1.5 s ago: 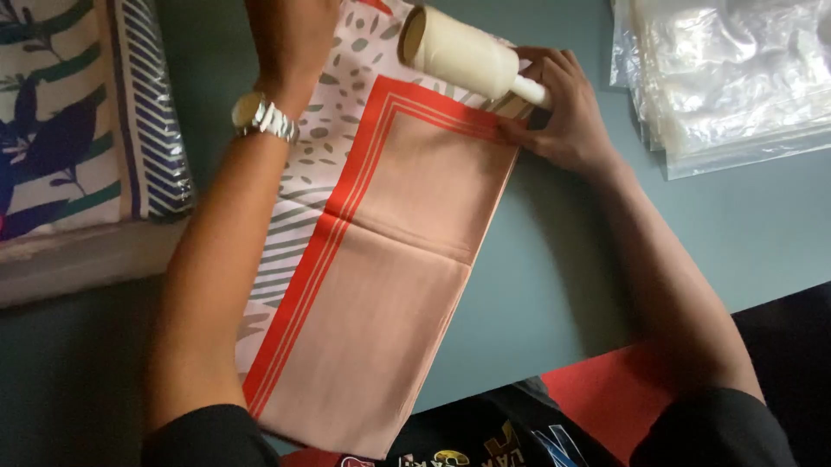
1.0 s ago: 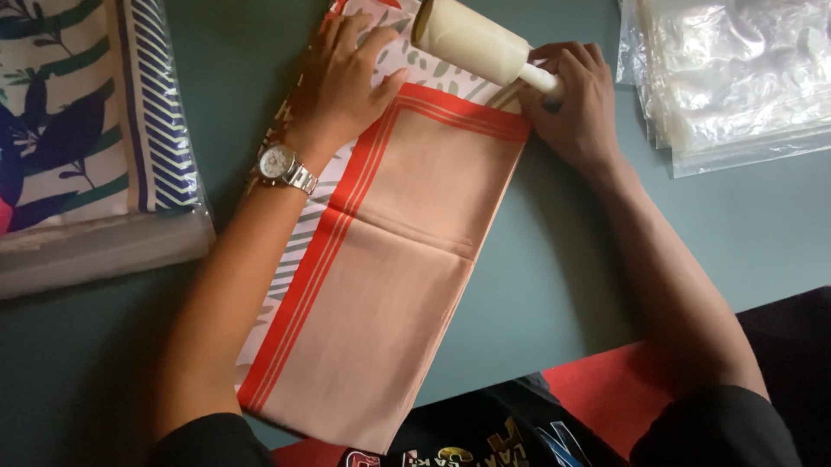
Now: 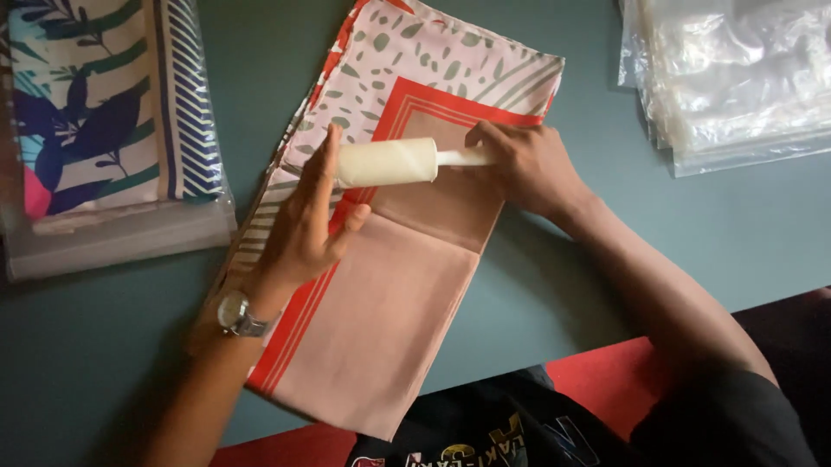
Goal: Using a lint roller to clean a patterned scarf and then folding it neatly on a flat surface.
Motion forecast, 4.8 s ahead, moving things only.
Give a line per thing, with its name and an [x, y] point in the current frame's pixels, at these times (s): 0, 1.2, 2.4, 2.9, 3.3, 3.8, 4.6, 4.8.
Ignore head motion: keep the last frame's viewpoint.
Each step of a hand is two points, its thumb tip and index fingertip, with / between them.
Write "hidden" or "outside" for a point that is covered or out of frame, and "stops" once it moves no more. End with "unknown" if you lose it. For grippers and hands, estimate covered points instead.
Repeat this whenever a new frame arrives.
white lint roller: [396, 162] [443, 140] [449, 5] [419, 33] [432, 45] [498, 80] [573, 80] [573, 102]
left hand: [364, 205]/[332, 130] [348, 237]/[312, 165] [359, 238]/[294, 161] [359, 238]/[294, 161] [359, 239]/[295, 162] [359, 238]/[297, 161] [353, 235]/[297, 157] [355, 236]/[310, 157]
right hand: [462, 161]/[479, 146] [517, 141]/[510, 120] [487, 22]/[491, 8] [483, 53]/[482, 50] [511, 58]/[500, 65] [558, 95]/[550, 97] [639, 119]/[626, 129] [630, 135]/[624, 149]

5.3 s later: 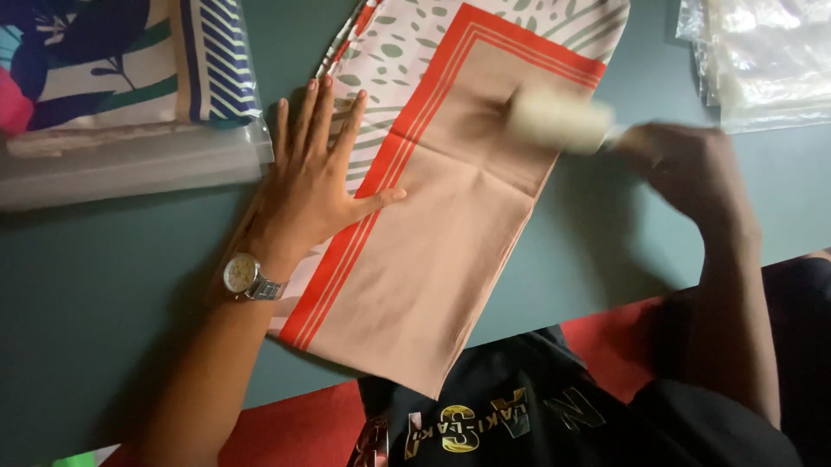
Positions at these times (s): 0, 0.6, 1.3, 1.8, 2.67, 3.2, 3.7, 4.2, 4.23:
white lint roller: [569, 122] [659, 31] [451, 271] [459, 203] [434, 191] [355, 307] [325, 302] [349, 207] [354, 203]
left hand: [407, 195]/[361, 89] [406, 192]/[366, 91] [370, 161]/[394, 121] [359, 153]/[389, 124] [360, 131]/[388, 115] [374, 79]/[395, 122] [366, 71]/[390, 119] [366, 61]/[396, 112] [363, 58]/[393, 111]
right hand: [628, 145]/[629, 150] [713, 98]/[713, 113] [559, 300]/[533, 308] [519, 267]/[506, 252] [499, 268]/[471, 255] [484, 259]/[457, 255] [421, 314]/[391, 314] [458, 266]/[440, 267] [451, 268]/[435, 269]

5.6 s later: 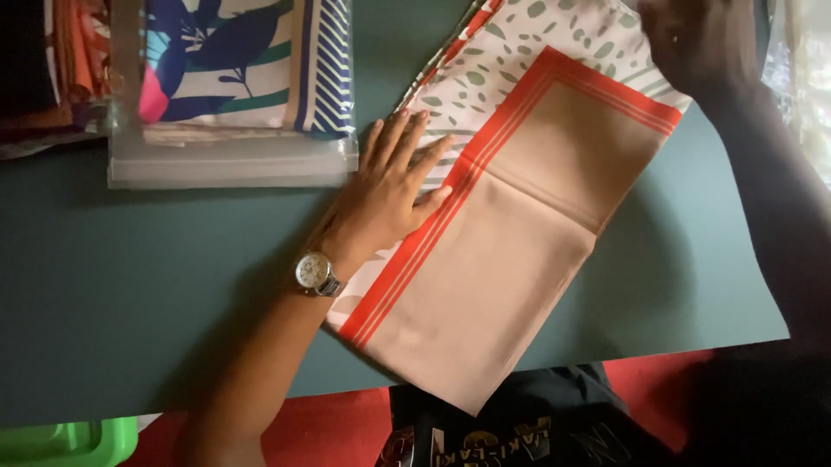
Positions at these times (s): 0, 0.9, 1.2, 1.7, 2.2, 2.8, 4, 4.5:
white lint roller: hidden [635, 140] [732, 69] [644, 169] [666, 137] [693, 91] [598, 32] [531, 49]
left hand: [447, 190]/[454, 134] [449, 186]/[456, 129] [465, 205]/[457, 131] [468, 235]/[460, 130] stops
right hand: [641, 25]/[658, 30] [718, 132]/[739, 140] [773, 129]/[773, 128] [717, 170]/[740, 181] [738, 190]/[733, 190] [751, 184]/[738, 174] [663, 77]/[653, 74] [616, 72]/[623, 67]

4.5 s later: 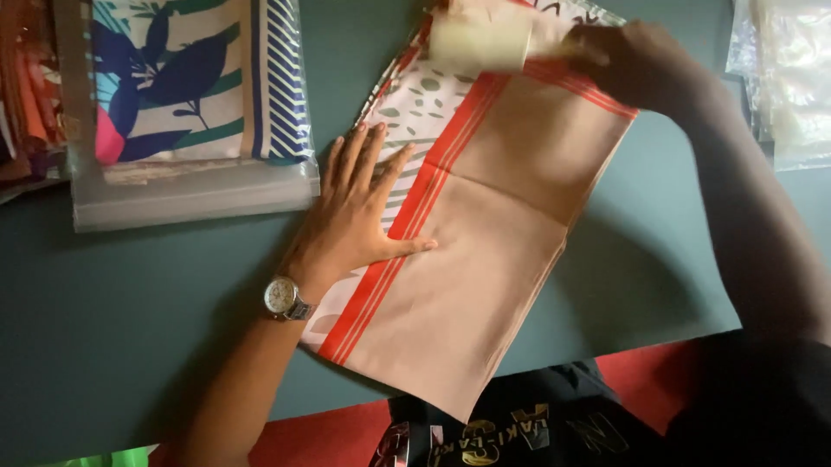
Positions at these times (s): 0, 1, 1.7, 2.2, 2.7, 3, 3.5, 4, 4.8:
white lint roller: [491, 43] hidden [485, 59] [429, 190] [359, 249] [378, 219] [416, 270] [481, 330] [463, 366]
left hand: [435, 247]/[411, 142] [436, 247]/[411, 140] [405, 193]/[398, 130] [383, 124]/[416, 119] [370, 109]/[410, 125] [368, 104]/[408, 123] [367, 97]/[410, 111] [468, 176]/[470, 128] [481, 193]/[474, 135]

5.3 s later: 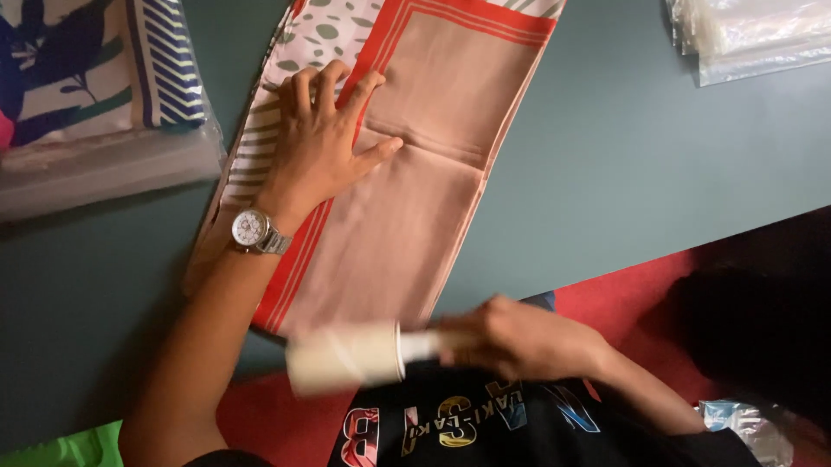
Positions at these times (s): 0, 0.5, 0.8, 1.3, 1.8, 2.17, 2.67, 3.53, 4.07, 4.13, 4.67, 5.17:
white lint roller: [356, 355] [444, 228] [547, 30] outside [484, 94] [456, 68] outside outside [376, 44] [382, 70] [313, 165] [280, 318]
left hand: [399, 144]/[377, 80] [407, 146]/[377, 70] [438, 187]/[387, 84] [437, 188]/[388, 87] [441, 188]/[352, 77] [441, 187]/[343, 81] [440, 187]/[342, 79] [384, 128]/[299, 56] [318, 103]/[306, 60] [295, 81]/[308, 76] [267, 76]/[322, 53] [284, 70]/[311, 63]
right hand: [446, 352]/[444, 349] [534, 258]/[521, 247] [641, 77]/[626, 68] [641, 20]/[641, 16] [575, 81]/[552, 69] [552, 47]/[517, 30] outside outside [463, 103]/[459, 95] [462, 127]/[462, 119] [391, 238]/[376, 220] [386, 299]/[359, 297]

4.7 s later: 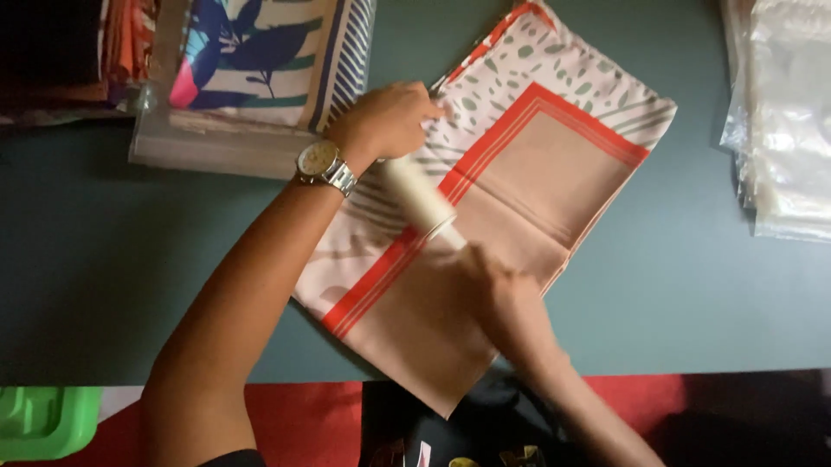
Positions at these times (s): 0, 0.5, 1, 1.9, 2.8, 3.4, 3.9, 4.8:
white lint roller: [421, 200] [355, 323] [475, 239] [479, 249] [455, 278] [450, 274] [480, 282] [430, 402]
left hand: [410, 121]/[455, 115] [428, 120]/[443, 120] [482, 151]/[505, 145] [473, 186]/[477, 128] stops
right hand: [467, 281]/[459, 262] [454, 335]/[429, 326] [529, 292]/[522, 281] [527, 325]/[510, 304] [521, 349]/[493, 318] [514, 356]/[482, 334] [528, 351]/[515, 336] [510, 409]/[484, 396]

